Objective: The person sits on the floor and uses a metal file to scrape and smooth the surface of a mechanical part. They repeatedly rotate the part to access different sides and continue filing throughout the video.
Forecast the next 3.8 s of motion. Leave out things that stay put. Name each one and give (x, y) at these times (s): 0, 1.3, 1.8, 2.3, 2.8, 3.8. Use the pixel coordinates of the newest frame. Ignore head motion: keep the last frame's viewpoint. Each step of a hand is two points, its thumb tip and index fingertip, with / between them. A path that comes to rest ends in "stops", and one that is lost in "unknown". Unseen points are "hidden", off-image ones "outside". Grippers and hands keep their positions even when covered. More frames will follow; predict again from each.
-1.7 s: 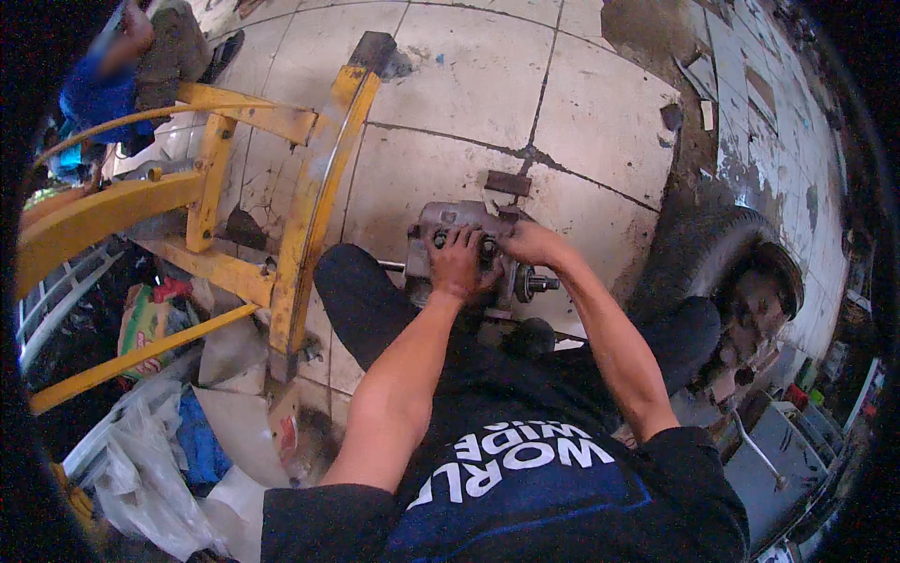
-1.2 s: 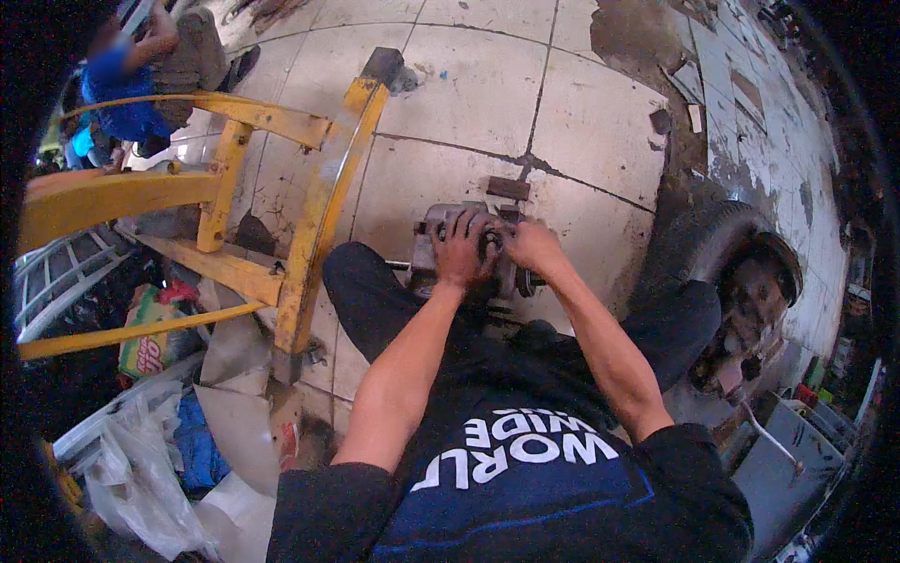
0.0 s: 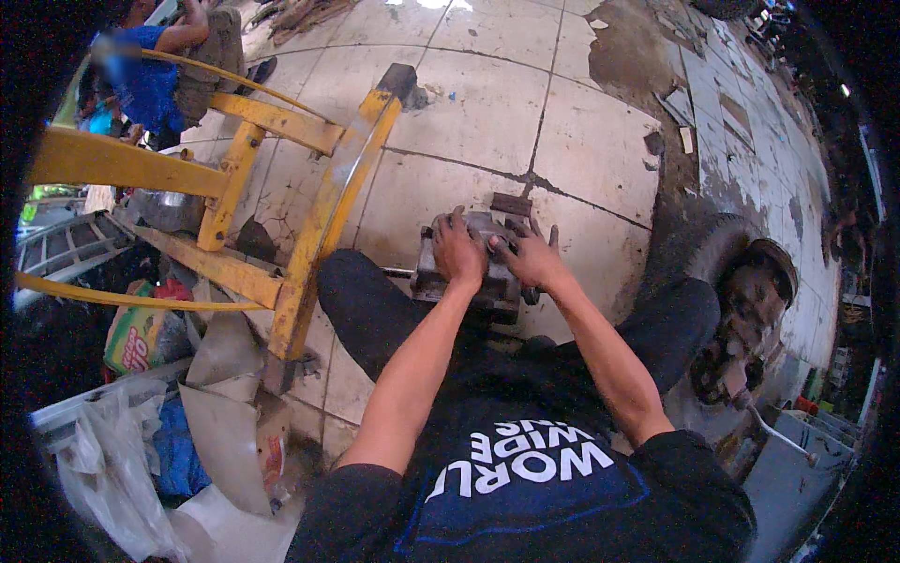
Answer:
right hand: (492, 239)/(506, 226) (508, 221)/(513, 232) (509, 223)/(519, 239) (512, 225)/(526, 241) (503, 220)/(509, 227) (507, 222)/(522, 232)

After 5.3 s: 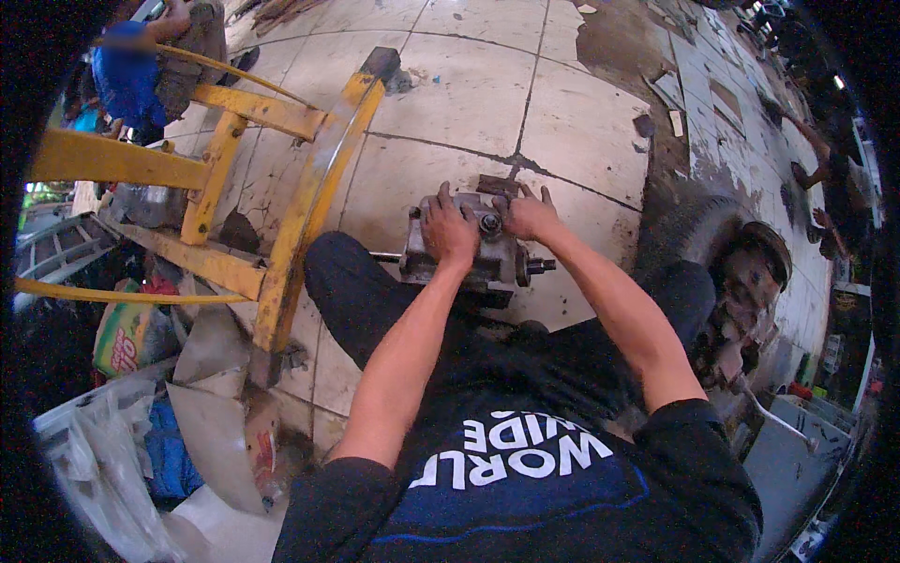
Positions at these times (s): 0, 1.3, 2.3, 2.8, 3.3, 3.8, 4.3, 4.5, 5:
small flat file: hidden hidden (508, 220) (505, 211) (505, 205) (504, 206) (501, 205) (501, 209) (499, 201)
right hand: (498, 208)/(509, 208) (482, 217)/(499, 213) (506, 236)/(505, 228) (499, 214)/(511, 219) (499, 214)/(499, 211) (501, 211)/(502, 211) (496, 209)/(498, 208) (498, 214)/(498, 213) (497, 214)/(500, 205)

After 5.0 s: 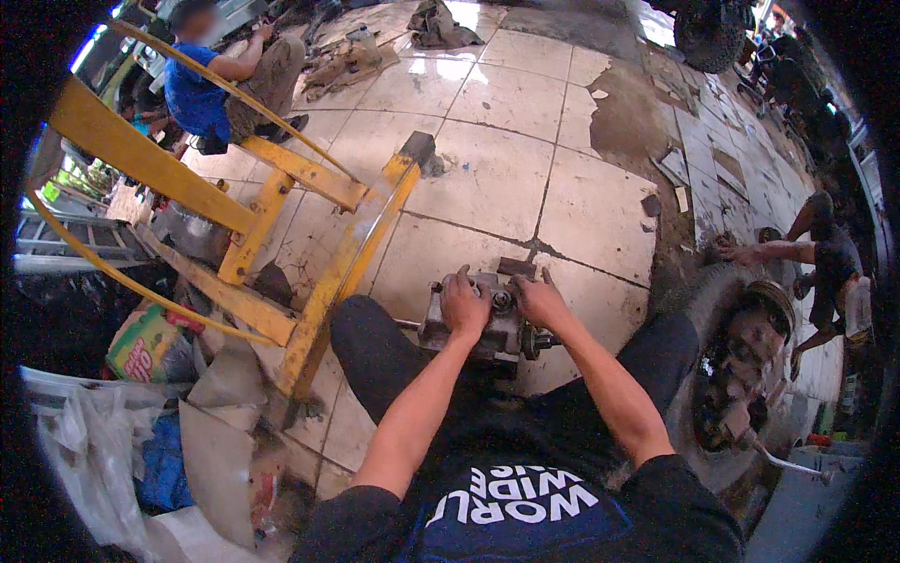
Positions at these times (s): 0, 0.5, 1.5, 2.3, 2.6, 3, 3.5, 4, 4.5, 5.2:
right hand: (513, 293)/(516, 285) (519, 299)/(525, 295) (517, 294)/(521, 284) (523, 302)/(524, 287) (524, 302)/(521, 286) (520, 296)/(522, 284) (517, 299)/(518, 285) (483, 289)/(517, 270) (525, 306)/(528, 301) (527, 273)/(538, 263)

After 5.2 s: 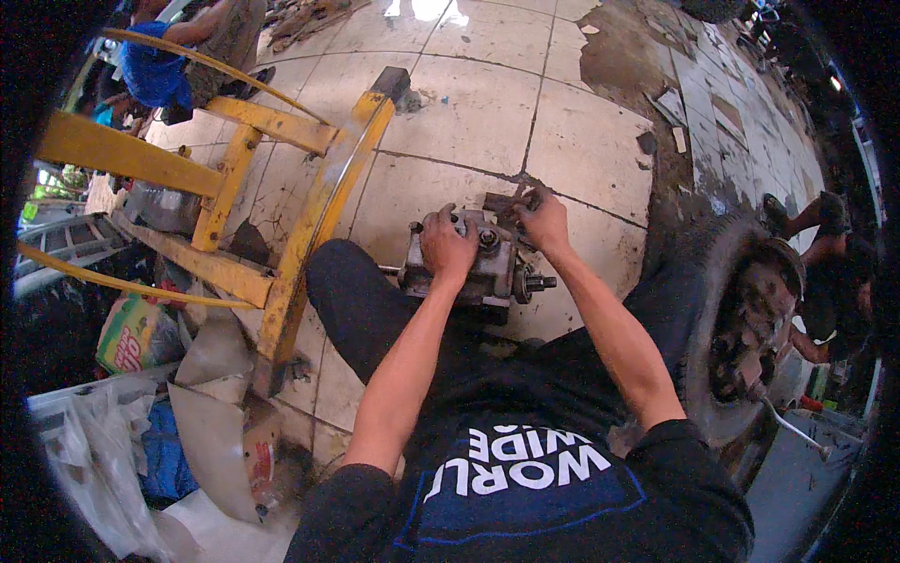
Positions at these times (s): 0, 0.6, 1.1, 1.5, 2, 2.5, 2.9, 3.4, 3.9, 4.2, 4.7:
small flat file: (515, 207) (509, 233) (503, 229) (501, 225) (495, 215) (505, 228) (507, 229) (509, 220) (503, 223) (495, 222) (496, 218)
right hand: (515, 206)/(527, 195) (509, 236)/(519, 226) (507, 243)/(503, 234) (508, 246)/(503, 234) (503, 234)/(497, 215) (500, 235)/(502, 224) (500, 237)/(505, 222) (507, 227)/(515, 222) (502, 228)/(509, 231) (499, 236)/(502, 234) (496, 224)/(499, 225)

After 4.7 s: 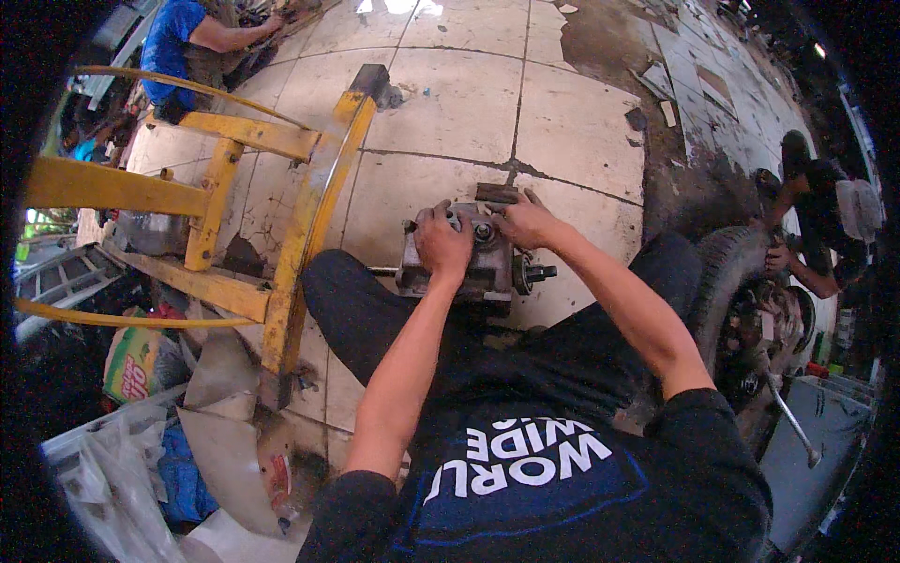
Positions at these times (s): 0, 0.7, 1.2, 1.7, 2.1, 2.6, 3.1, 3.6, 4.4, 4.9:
small flat file: (491, 210) (491, 212) (493, 212) (498, 212) (496, 214) (494, 213) (490, 215) (497, 211) (501, 191) (510, 207)
right hand: (491, 216)/(495, 216) (496, 222)/(497, 224) (492, 212)/(506, 216) (497, 214)/(509, 216) (500, 224)/(500, 215) (495, 221)/(506, 225) (494, 219)/(512, 231) (496, 216)/(514, 223) (511, 171)/(508, 181) (511, 208)/(513, 208)

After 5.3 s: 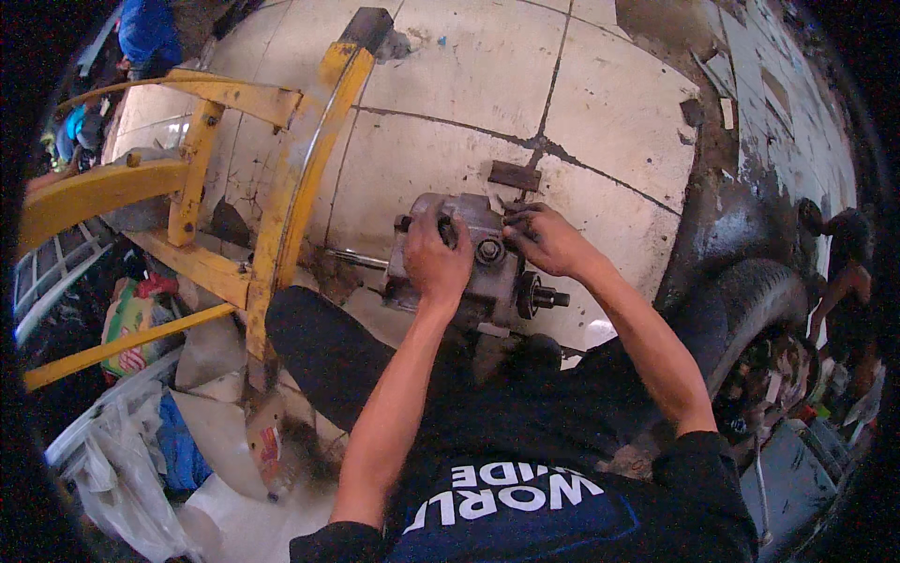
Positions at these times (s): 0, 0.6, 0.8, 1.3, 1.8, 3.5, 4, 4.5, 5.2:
small flat file: (503, 225) (507, 233) (522, 192) (492, 215) (496, 210) (492, 213) (502, 218) (507, 230) (494, 219)
left hand: (453, 217)/(433, 201) (455, 218)/(434, 203) (453, 217)/(433, 202) (449, 218)/(432, 199) (452, 214)/(433, 198) (444, 210)/(437, 190) (443, 213)/(437, 192) (440, 211)/(436, 192) (436, 216)/(427, 196)
right hand: (508, 235)/(513, 232) (510, 250)/(514, 247) (536, 205)/(534, 203) (491, 253)/(497, 216) (477, 285)/(496, 214) (483, 280)/(502, 207) (485, 298)/(508, 213) (485, 308)/(508, 221) (477, 312)/(499, 220)

